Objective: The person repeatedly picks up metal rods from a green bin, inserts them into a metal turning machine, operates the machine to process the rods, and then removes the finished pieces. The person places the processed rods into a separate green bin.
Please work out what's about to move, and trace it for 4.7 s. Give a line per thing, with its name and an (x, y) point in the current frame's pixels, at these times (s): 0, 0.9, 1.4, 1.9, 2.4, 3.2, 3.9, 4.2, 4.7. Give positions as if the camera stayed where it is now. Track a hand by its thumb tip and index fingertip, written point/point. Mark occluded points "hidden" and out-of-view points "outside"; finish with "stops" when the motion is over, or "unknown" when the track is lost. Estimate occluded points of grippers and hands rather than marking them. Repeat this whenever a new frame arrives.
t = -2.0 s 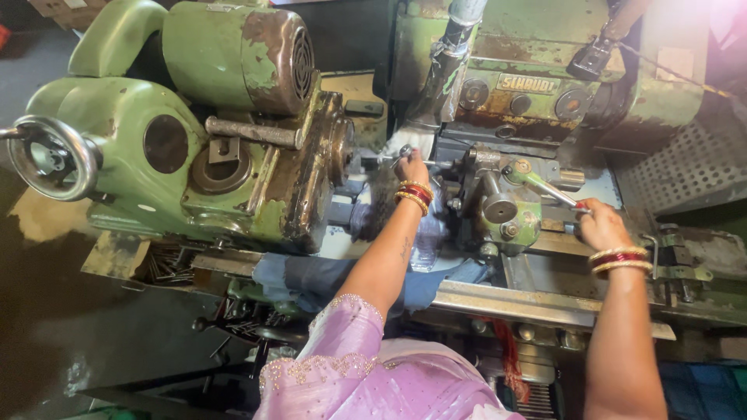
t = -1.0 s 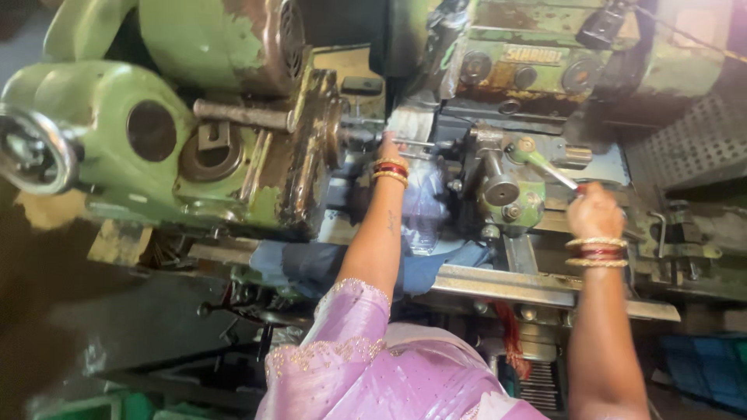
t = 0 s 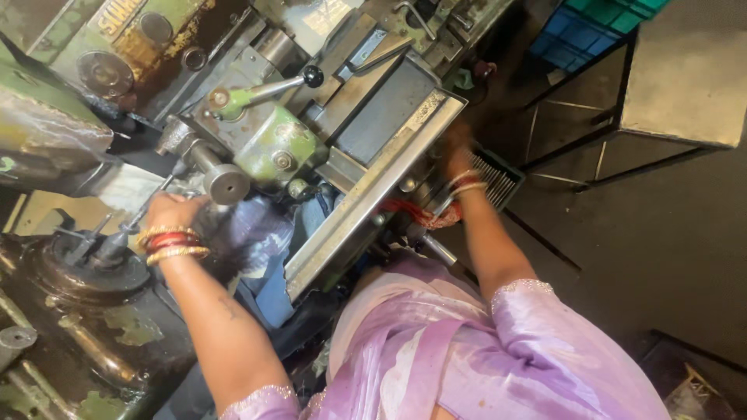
steel rod: (224, 249) (287, 388) (306, 394) (309, 367) outside hidden hidden hidden hidden
small metal drive clamp: hidden (281, 397) (306, 390) (301, 358) (364, 234) (366, 232) (391, 222) (386, 233) (375, 257)
left hand: (209, 197)/(183, 205) (286, 389)/(273, 395) (311, 387)/(303, 392) (316, 368)/(301, 373) outside outside outside outside outside
right hand: (459, 119)/(466, 100) (297, 368)/(297, 371) (307, 377)/(318, 384) (306, 335)/(302, 337) (372, 231)/(372, 232) (373, 229)/(376, 231) (398, 221)/(403, 223) (392, 231)/(394, 232) (380, 251)/(381, 252)

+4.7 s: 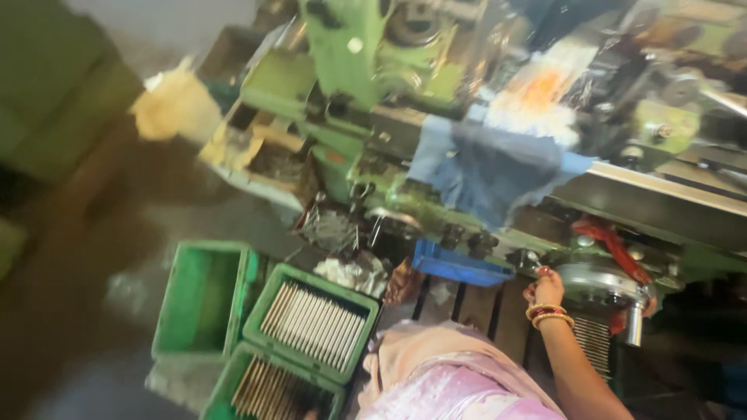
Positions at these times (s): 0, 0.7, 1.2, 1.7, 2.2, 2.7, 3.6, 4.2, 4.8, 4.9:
tailstock lever with black knob: (718, 96) (718, 96) (718, 96) (718, 96) (718, 96) (718, 96) (688, 119) (696, 116) stops
steel rod: hidden hidden hidden hidden hidden (561, 67) (561, 67) (571, 74) stops
steel rod: (312, 379) (274, 317) (436, 254) (439, 241) (397, 271) (443, 257) (520, 126) (562, 55) stops
small metal drive clamp: (531, 259) (481, 231) (440, 219) (435, 233) (418, 320) (431, 261) (540, 76) (537, 69) stops
left hand: (306, 381)/(300, 377) (286, 295)/(279, 288) (441, 229)/(440, 208) (442, 242)/(433, 233) (435, 304)/(423, 304) (445, 256)/(426, 259) (546, 72)/(540, 80) (547, 62)/(535, 75) stops
right hand: (541, 262)/(540, 263) (487, 233)/(481, 238) (450, 226)/(444, 232) (444, 233)/(441, 243) (423, 300)/(428, 321) (525, 268)/(522, 265) (716, 144)/(716, 136) (721, 139)/(724, 137) stops

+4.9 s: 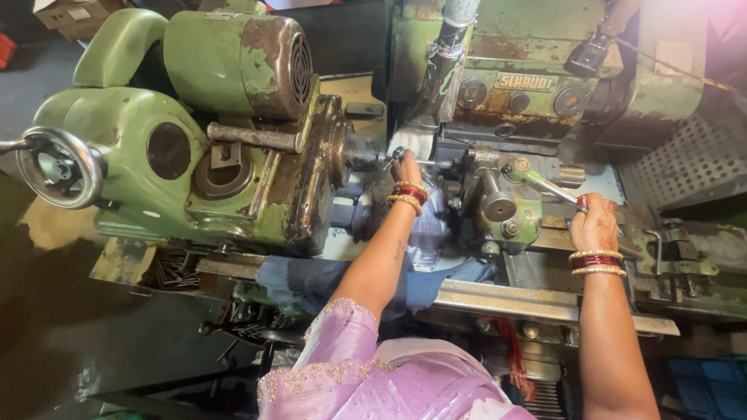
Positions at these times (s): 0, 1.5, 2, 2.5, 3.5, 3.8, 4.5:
tailstock lever with black knob: (552, 187) (554, 189) (566, 199) stops
steel rod: (427, 163) (415, 178) (412, 177) (381, 233) (298, 378) (295, 386) (287, 412)
steel rod: (398, 157) (414, 165) (416, 168) (416, 168) hidden hidden hidden
small metal drive clamp: (398, 153) (383, 161) (369, 163) (354, 164) hidden hidden hidden
small metal drive clamp: hidden hidden hidden hidden (312, 338) (318, 345) (390, 317)
left hand: (406, 144)/(407, 154) (385, 143)/(401, 152) (379, 146)/(390, 149) (401, 206)/(385, 192) (314, 355)/(303, 344) (318, 362)/(309, 351) (306, 399)/(301, 391)
right hand: (582, 205)/(583, 200) (584, 208)/(583, 202) (621, 230)/(619, 200) (603, 342)/(629, 335) (319, 340)/(312, 344) (323, 352)/(321, 365) (401, 330)/(398, 321)

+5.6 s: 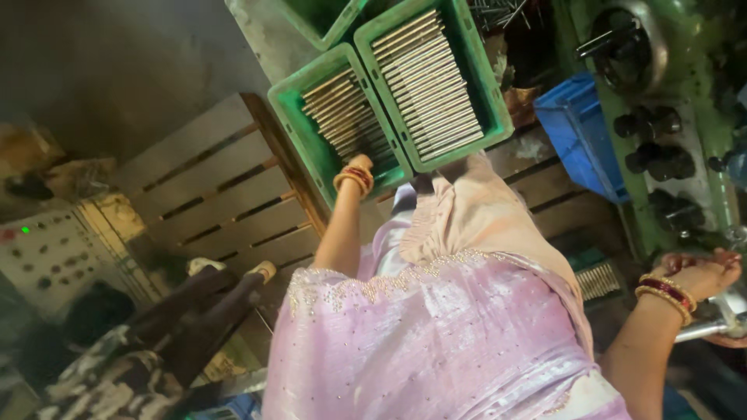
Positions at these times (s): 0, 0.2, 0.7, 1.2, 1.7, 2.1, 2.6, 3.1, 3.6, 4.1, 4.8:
steel rod: hidden hidden hidden hidden (539, 61) (592, 124) (680, 113) (635, 124) (428, 46) outside outside
small metal drive clamp: (724, 239) (736, 237) (722, 244) (696, 215) (680, 121) (678, 93) (685, 110) (643, 125) (427, 44) outside outside
steel handwheel with crank handle: (724, 301) (724, 301) (724, 301) (724, 301) (724, 301) (724, 301) (724, 301) (724, 301) outside outside hidden
left hand: (362, 185)/(354, 185) (374, 166)/(372, 169) (376, 162)/(374, 162) (370, 153)/(371, 147) (545, 58)/(556, 37) (659, 97)/(676, 81) (677, 138)/(710, 101) (665, 139)/(630, 117) (473, 33)/(448, 46) outside outside
right hand: outside/(730, 245) (746, 262)/(727, 243) (729, 260)/(719, 258) (703, 231)/(699, 233) (684, 134)/(669, 139) (697, 117)/(679, 118) (690, 115)/(672, 123) (704, 145)/(659, 142) (720, 318)/(712, 316) outside outside

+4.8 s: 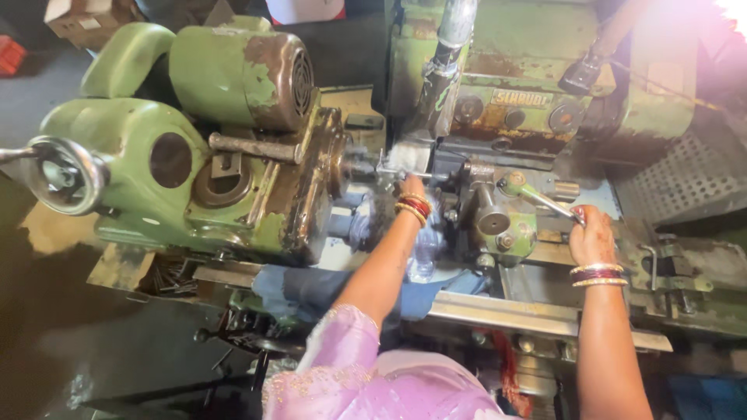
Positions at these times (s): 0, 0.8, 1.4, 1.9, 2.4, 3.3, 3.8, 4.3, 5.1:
tailstock lever with black knob: (549, 202) (548, 206) (549, 207) (548, 208) (545, 205) (546, 203) (545, 218) stops
steel rod: (416, 175) (419, 179) (422, 179) (420, 179) (420, 193) (410, 194) (409, 194) (361, 258) (262, 388)
steel rod: (363, 257) (395, 173) (394, 173) (393, 174) (413, 177) (407, 180) (408, 181) (384, 185) hidden
small metal drive clamp: (383, 171) hidden hidden hidden hidden (381, 189) hidden hidden (253, 369)
small metal drive clamp: (402, 176) (395, 168) (393, 169) (393, 169) (390, 168) (379, 174) (377, 175) (348, 180) hidden
left hand: (408, 164)/(407, 176) (402, 160)/(401, 168) (402, 160)/(402, 166) (402, 159)/(399, 166) (401, 154)/(403, 164) (384, 158)/(395, 164) (382, 158)/(393, 165) (408, 224)/(388, 204) (267, 366)/(251, 360)
right hand: (579, 218)/(576, 210) (580, 224)/(577, 217) (578, 223)/(577, 217) (578, 223)/(575, 216) (574, 219)/(568, 218) (579, 221)/(581, 214) (598, 248)/(593, 216) (659, 381)/(653, 374) (351, 383)/(349, 381)

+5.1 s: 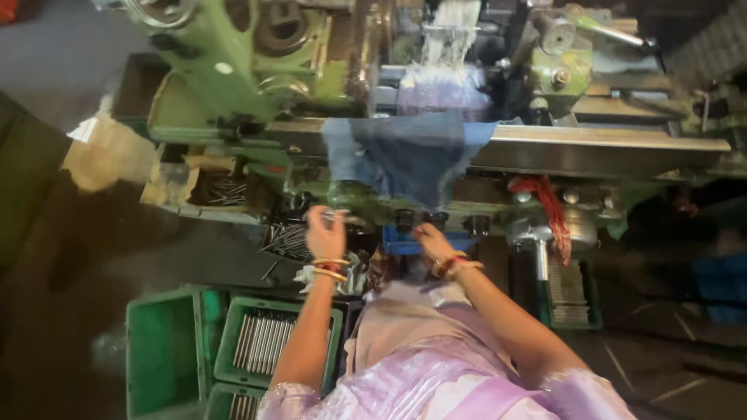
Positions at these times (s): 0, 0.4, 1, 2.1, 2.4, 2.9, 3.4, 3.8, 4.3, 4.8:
steel rod: (343, 218) (369, 226) (395, 226) hidden hidden hidden hidden hidden hidden hidden
small metal drive clamp: (327, 217) (369, 223) (398, 220) (554, 217) (546, 217) (533, 217) (520, 217) (515, 220) (508, 220) (497, 222)
left hand: (339, 212)/(325, 208) (380, 224)/(370, 217) (408, 226)/(389, 222) outside outside outside outside outside outside outside
right hand: (414, 227)/(411, 228) (384, 214)/(381, 223) (417, 213)/(413, 215) (544, 210)/(544, 217) (528, 202)/(531, 210) (536, 211)/(525, 214) (533, 221)/(525, 222) (523, 224)/(523, 224) (520, 225)/(515, 222) (510, 227)/(502, 222)

